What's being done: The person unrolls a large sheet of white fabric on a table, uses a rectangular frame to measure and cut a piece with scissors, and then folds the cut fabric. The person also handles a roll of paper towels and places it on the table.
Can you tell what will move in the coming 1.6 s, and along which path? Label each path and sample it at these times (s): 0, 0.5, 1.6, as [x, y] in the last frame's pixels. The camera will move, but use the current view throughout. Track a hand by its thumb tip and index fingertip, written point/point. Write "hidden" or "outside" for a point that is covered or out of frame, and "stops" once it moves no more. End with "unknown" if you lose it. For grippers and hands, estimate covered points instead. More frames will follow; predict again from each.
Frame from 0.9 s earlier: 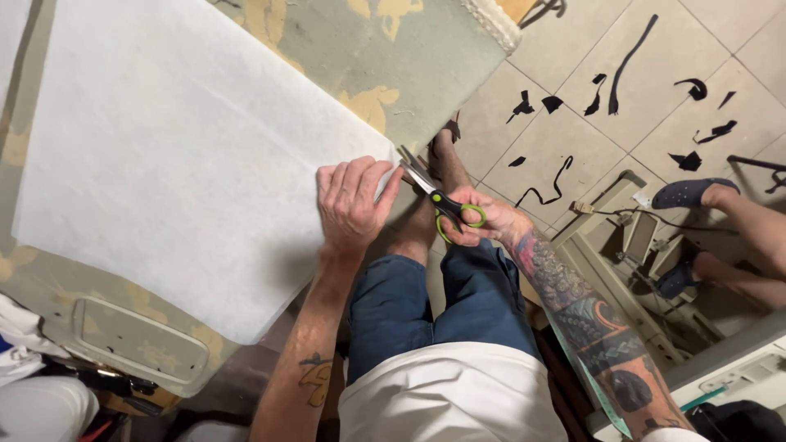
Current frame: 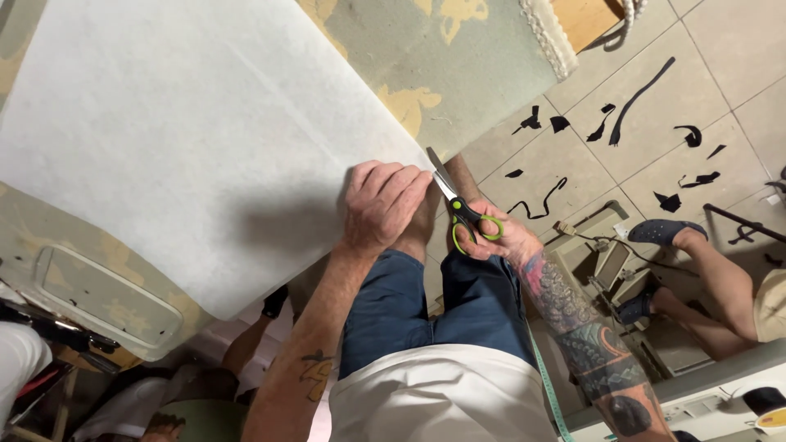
black and green scissors: [457, 205] [452, 203] [417, 198]
white fabric sheet: [209, 145] [198, 151] [184, 153]
left hand: [428, 178]/[430, 174] [423, 181]/[426, 179] [388, 253]/[406, 247]
right hand: [490, 225]/[462, 232] [480, 226]/[455, 236] [438, 220]/[420, 224]

